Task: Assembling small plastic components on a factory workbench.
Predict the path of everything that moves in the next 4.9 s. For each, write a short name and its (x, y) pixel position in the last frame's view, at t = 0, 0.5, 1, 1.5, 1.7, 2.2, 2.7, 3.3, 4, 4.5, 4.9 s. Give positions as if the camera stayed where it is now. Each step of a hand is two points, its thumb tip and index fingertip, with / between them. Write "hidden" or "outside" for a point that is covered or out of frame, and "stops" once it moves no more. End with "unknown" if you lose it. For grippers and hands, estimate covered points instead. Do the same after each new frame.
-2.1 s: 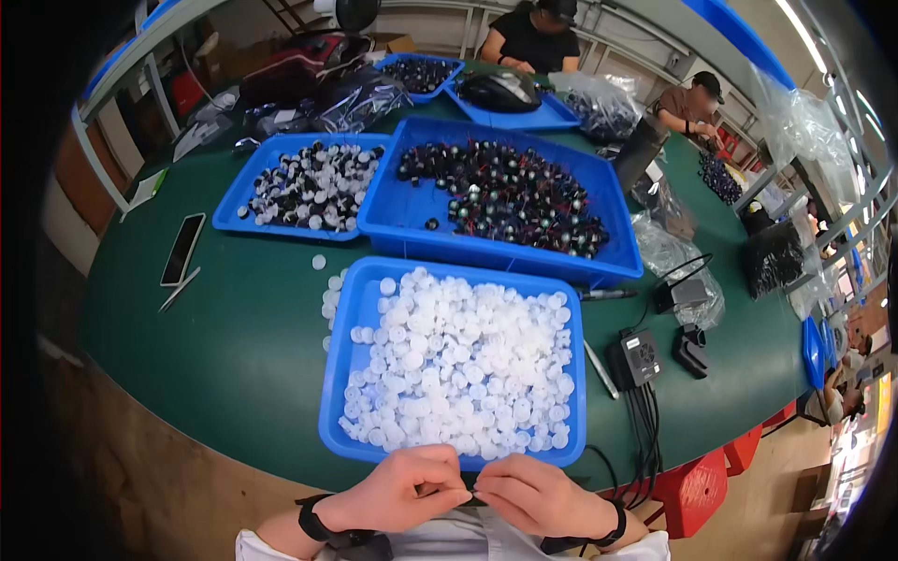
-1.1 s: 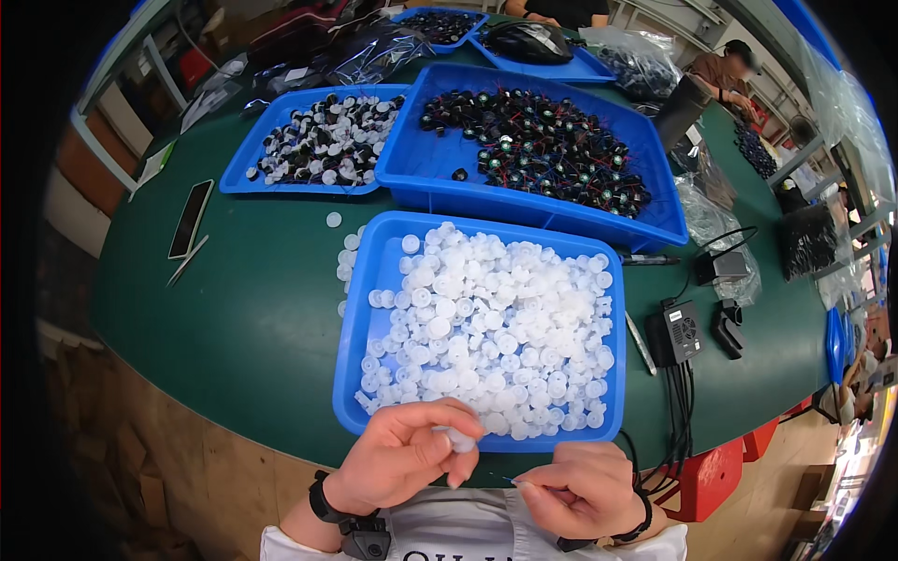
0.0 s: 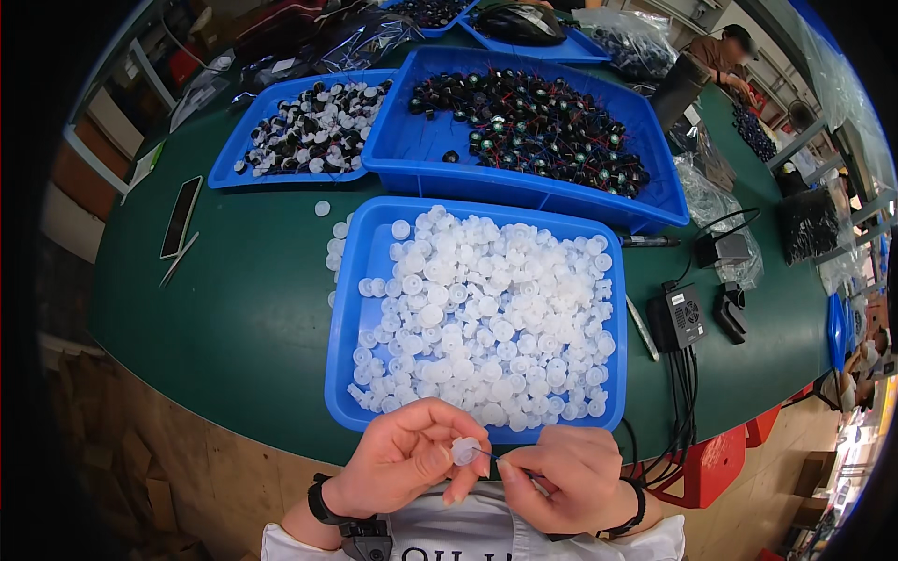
white translucent plastic cap: (464, 450) (468, 451) (471, 453) (469, 442) (473, 444) (472, 440) (469, 436) (470, 435) (469, 431) (469, 433) (476, 437)
black round component with wires: hidden hidden hidden hidden hidden hidden hidden hidden hidden (518, 453) (507, 435)
left hand: (440, 445)/(479, 429) (448, 445)/(482, 434) (454, 449)/(481, 436) (450, 435)/(477, 427) (455, 437)/(483, 429) (454, 434)/(479, 422) (449, 428)/(479, 419) (456, 427)/(478, 417) (451, 422)/(481, 416) (456, 430)/(474, 415) (478, 446)/(478, 411)
right hand: (511, 465)/(518, 464) (504, 465)/(511, 464) (507, 464)/(514, 467) (503, 461)/(513, 441) (497, 458)/(500, 439) (501, 452)/(502, 436) (505, 448)/(506, 431) (504, 449)/(499, 428) (503, 448)/(500, 425) (498, 449)/(505, 427) (496, 444)/(504, 414)

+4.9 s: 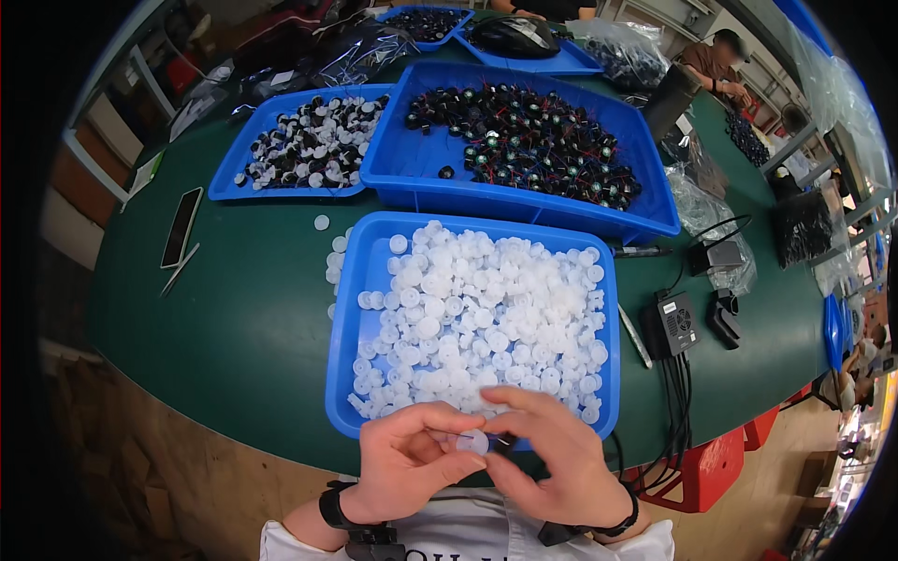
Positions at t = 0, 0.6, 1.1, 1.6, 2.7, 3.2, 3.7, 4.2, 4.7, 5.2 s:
white translucent plastic cap: (473, 443) (493, 461) (496, 471) (502, 476) (507, 474) (512, 493) (525, 494) (578, 483) (511, 505) (549, 491)
black round component with wires: (502, 440) (474, 439) (480, 464) (490, 468) (494, 468) (507, 482) (520, 482) (565, 480) (510, 487) (549, 472)
left hand: (475, 451)/(475, 419) (493, 462)/(488, 440) (462, 462)/(492, 449) (478, 481)/(494, 445) (491, 493)/(497, 446) (488, 498)/(501, 428) (505, 491)/(480, 455) (561, 496)/(524, 456) (488, 497)/(507, 431) (480, 458)/(478, 387)
right hand: (492, 449)/(499, 420) (508, 452)/(518, 443) (499, 469)/(504, 451) (513, 466)/(514, 457) (520, 482)/(518, 464) (501, 499)/(501, 468) (508, 509)/(506, 465) (585, 503)/(553, 480) (504, 505)/(506, 451) (523, 479)/(531, 450)

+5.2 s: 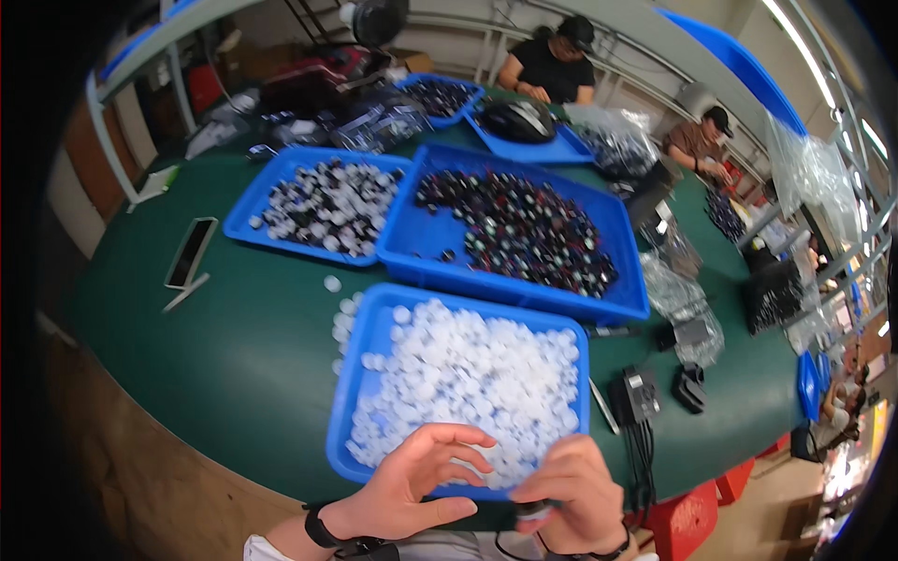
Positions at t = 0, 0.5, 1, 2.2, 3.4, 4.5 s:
white translucent plastic cap: (333, 283) (333, 283) (341, 289) hidden (435, 480) (444, 478)
left hand: (474, 497)/(476, 440) (321, 317)/(330, 291) (341, 290)/(341, 286) (509, 495)/(504, 525) (435, 488)/(450, 455) (424, 477)/(449, 462)
right hand: (510, 514)/(518, 490) (397, 218)/(411, 254) (455, 273)/(456, 259) (488, 539)/(536, 505) (502, 511)/(509, 501) (490, 506)/(495, 499)

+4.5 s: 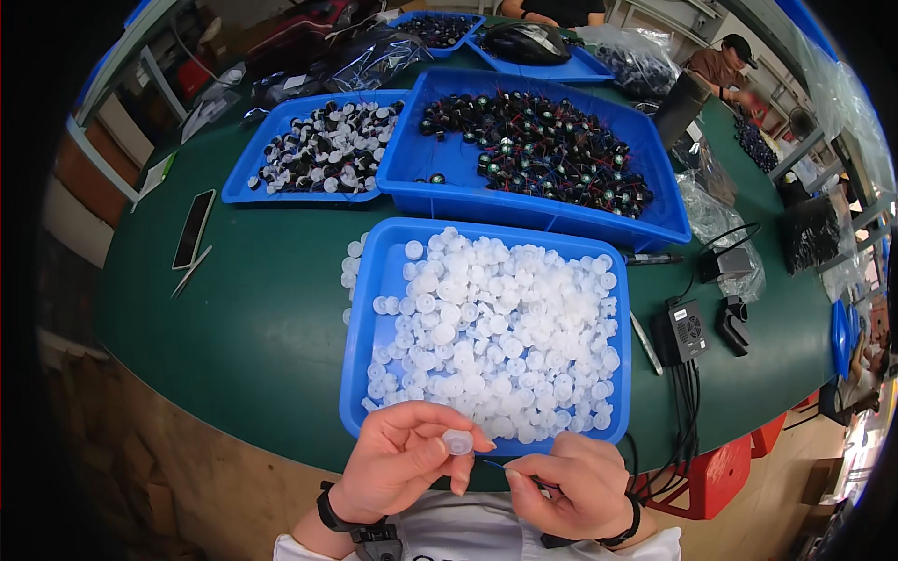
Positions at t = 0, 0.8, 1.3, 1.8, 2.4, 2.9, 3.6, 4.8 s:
white translucent plastic cap: (457, 442) (461, 444) (468, 451) stops
left hand: (436, 440)/(466, 419) (449, 452)/(462, 425) (455, 459)/(468, 432) (461, 460)/(469, 436) (457, 464)/(474, 439) (457, 458)/(478, 439) (454, 457)/(474, 438) (462, 466)/(473, 433)
right hand: (515, 471)/(520, 463) (507, 465)/(514, 458) (514, 463)/(510, 458) (511, 467)/(504, 456) (514, 474)/(501, 464) (505, 482)/(512, 473) (508, 469)/(499, 461) (505, 459)/(505, 444)

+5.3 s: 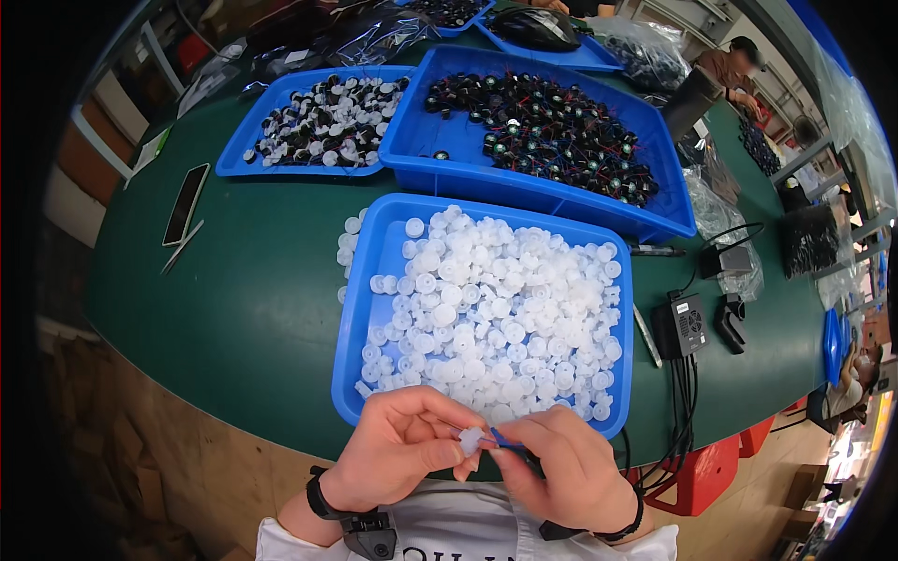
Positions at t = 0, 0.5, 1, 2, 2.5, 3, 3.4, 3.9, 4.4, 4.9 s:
white translucent plastic cap: (470, 439) (474, 436) (476, 435) (470, 431) (473, 431) (507, 424) (509, 445) (518, 446) (508, 463) (526, 465)
black round component with wires: hidden hidden hidden (521, 441) (503, 411) (502, 399) (499, 427) (496, 442) (493, 453) (510, 457)
left hand: (458, 449)/(474, 420) (457, 445)/(476, 414) (453, 439)/(477, 415) (457, 450)/(468, 415) (474, 449)/(475, 412) (497, 433)/(502, 416) (485, 431)/(506, 409) (496, 465)/(488, 438) (489, 473)/(506, 423) (501, 472)/(516, 431)
right hand: (502, 449)/(507, 429) (509, 453)/(508, 432) (511, 456)/(508, 430) (497, 449)/(510, 419) (499, 440)/(508, 403) (526, 422)/(534, 414) (517, 430)/(533, 423) (521, 434)/(535, 433) (511, 457)/(521, 443) (548, 456)/(539, 452)

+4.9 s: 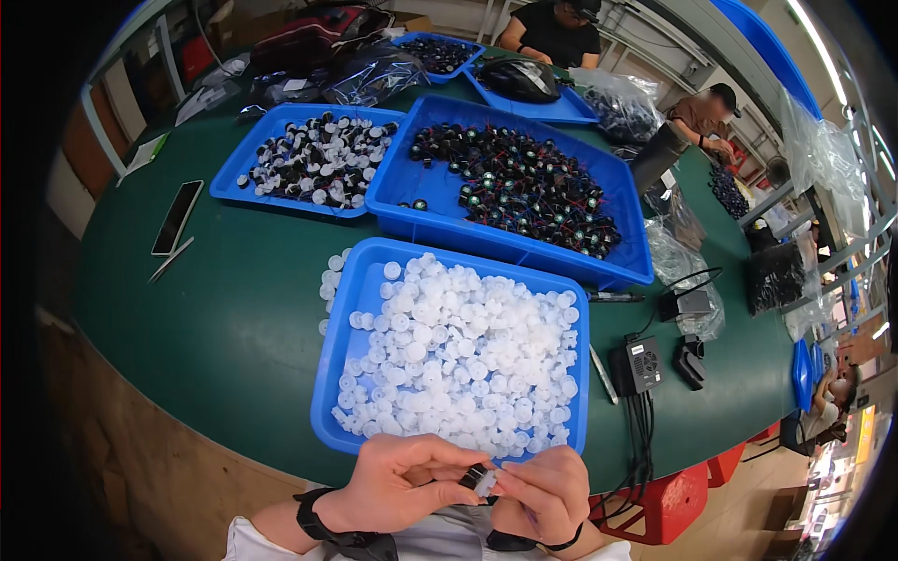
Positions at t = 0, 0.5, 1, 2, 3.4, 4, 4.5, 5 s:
white translucent plastic cap: (487, 484) (479, 500) (487, 502) (516, 491) hidden hidden hidden hidden
black round component with wires: (473, 477) (468, 493) (484, 491) (516, 479) hidden hidden hidden hidden
black round component with wires: (420, 205) (420, 205) (420, 205) (420, 205) (420, 205) (420, 205) (444, 157) (472, 453)
left hand: (464, 490)/(477, 454) (455, 507)/(473, 463) (463, 507)/(463, 447) (487, 498)/(472, 447) (303, 333)/(301, 309) (338, 318)/(331, 295) (297, 290)/(308, 290) (459, 433)/(455, 448)
right hand: (507, 477)/(498, 471) (458, 524)/(465, 472) (465, 509)/(476, 473) (493, 489)/(500, 462) (414, 262)/(431, 294) (431, 228)/(416, 204) (436, 180)/(456, 177) (465, 487)/(474, 449)

